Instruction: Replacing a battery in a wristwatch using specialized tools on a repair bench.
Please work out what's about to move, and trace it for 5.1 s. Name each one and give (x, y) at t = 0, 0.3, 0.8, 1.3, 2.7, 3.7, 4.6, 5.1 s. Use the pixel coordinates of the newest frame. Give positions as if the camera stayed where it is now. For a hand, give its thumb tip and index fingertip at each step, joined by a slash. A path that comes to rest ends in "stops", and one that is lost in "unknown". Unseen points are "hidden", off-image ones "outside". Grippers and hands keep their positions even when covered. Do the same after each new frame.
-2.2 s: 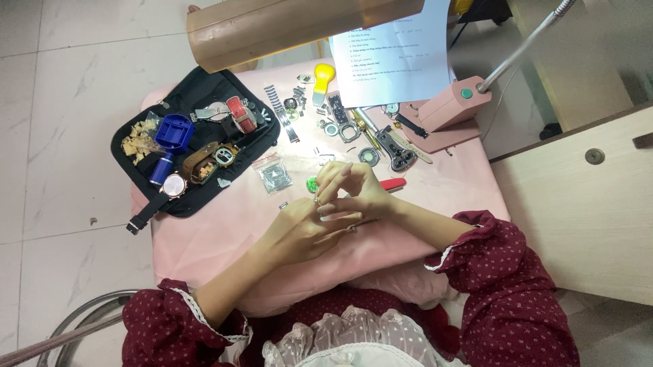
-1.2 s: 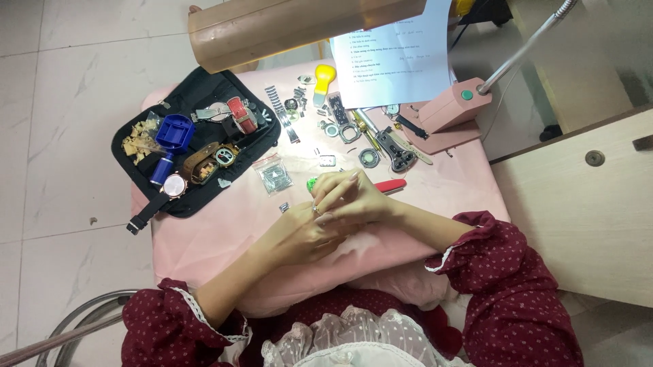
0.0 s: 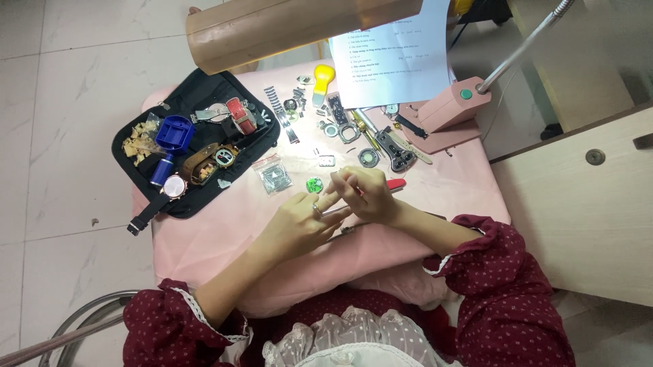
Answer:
left hand: (345, 222)/(350, 216) (347, 223)/(353, 214) (346, 221)/(337, 218) (343, 219)/(343, 214) (353, 235)/(360, 228) (345, 219)/(356, 211) (340, 217)/(352, 211) (339, 217)/(350, 211)
right hand: (330, 178)/(340, 196) (332, 181)/(356, 198) (331, 183)/(360, 199) (337, 176)/(359, 197) (337, 192)/(338, 201) (335, 181)/(346, 196) (330, 188)/(340, 196) (330, 189)/(342, 195)

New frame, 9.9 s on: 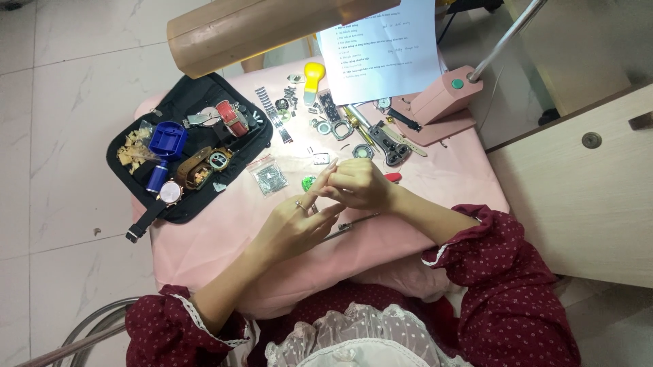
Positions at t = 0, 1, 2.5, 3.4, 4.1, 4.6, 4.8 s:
left hand: (333, 215)/(342, 208) (334, 213)/(343, 207) (322, 204)/(336, 200) (295, 186)/(298, 170) stops
right hand: (321, 189)/(331, 191) (321, 188)/(330, 190) (323, 186)/(333, 189) (326, 157)/(328, 158) (321, 167)/(325, 165) stops

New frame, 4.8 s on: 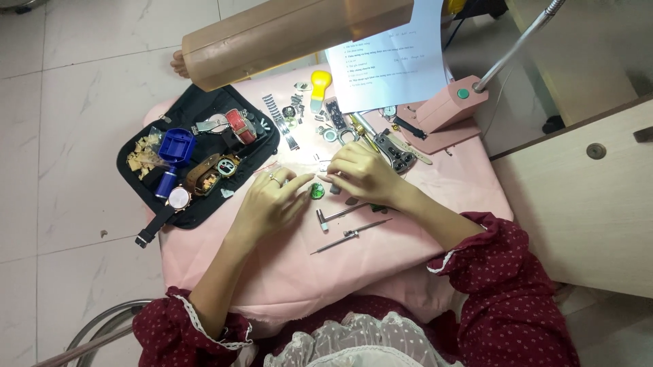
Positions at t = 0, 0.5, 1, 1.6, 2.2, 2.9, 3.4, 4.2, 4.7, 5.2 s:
left hand: (307, 193)/(311, 178) (307, 192)/(310, 177) (308, 192)/(313, 177) (307, 186)/(316, 169) (304, 181)/(310, 166) (302, 186)/(306, 171) (306, 180)/(312, 171) (285, 183)/(292, 174) (168, 268)/(145, 256) (160, 275)/(135, 269)
right hand: (329, 175)/(330, 174) (328, 174)/(330, 173) (329, 171)/(331, 171) (329, 171)/(331, 170) (332, 165)/(335, 166) (334, 164)/(334, 163) (333, 162)/(333, 160) (332, 166)/(333, 163) (334, 164)/(337, 163) (329, 168)/(335, 166)

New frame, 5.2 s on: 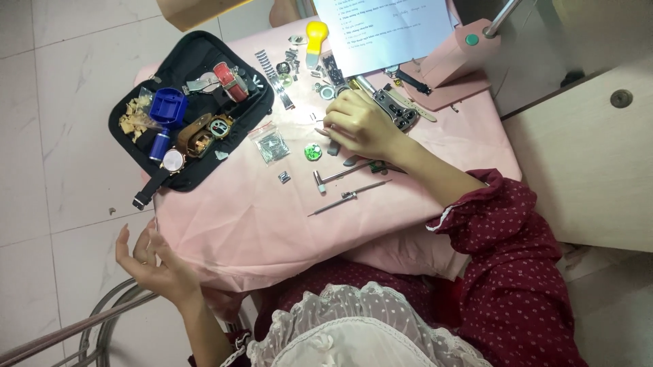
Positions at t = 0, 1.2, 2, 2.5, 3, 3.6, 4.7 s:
left hand: (149, 236)/(125, 231) (293, 133)/(298, 122) (293, 134)/(293, 128) (295, 136)/(298, 128) (297, 138)/(301, 126) (300, 139)/(305, 127) (313, 148)/(313, 128)
right hand: (323, 128)/(329, 125) (330, 125)/(332, 122) (343, 135)/(347, 129) (390, 167)/(387, 156) (393, 169)/(387, 167) (380, 171)/(374, 170) (320, 143)/(311, 110)

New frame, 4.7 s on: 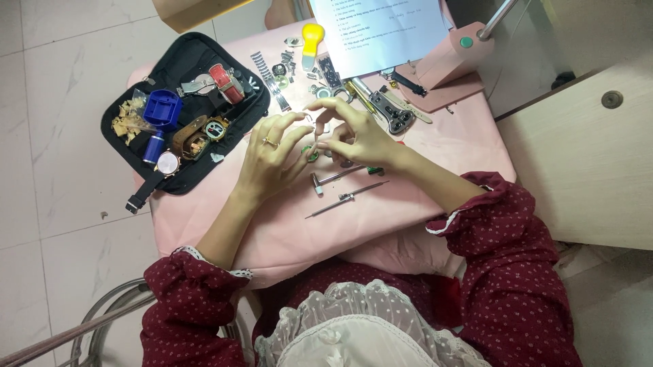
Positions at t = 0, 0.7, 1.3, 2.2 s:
left hand: (312, 148)/(312, 127) (316, 155)/(319, 143) (318, 160)/(319, 154) (307, 154)/(306, 153)
right hand: (319, 143)/(309, 109) (321, 154)/(310, 117) (323, 162)/(308, 135) (322, 153)/(316, 139)

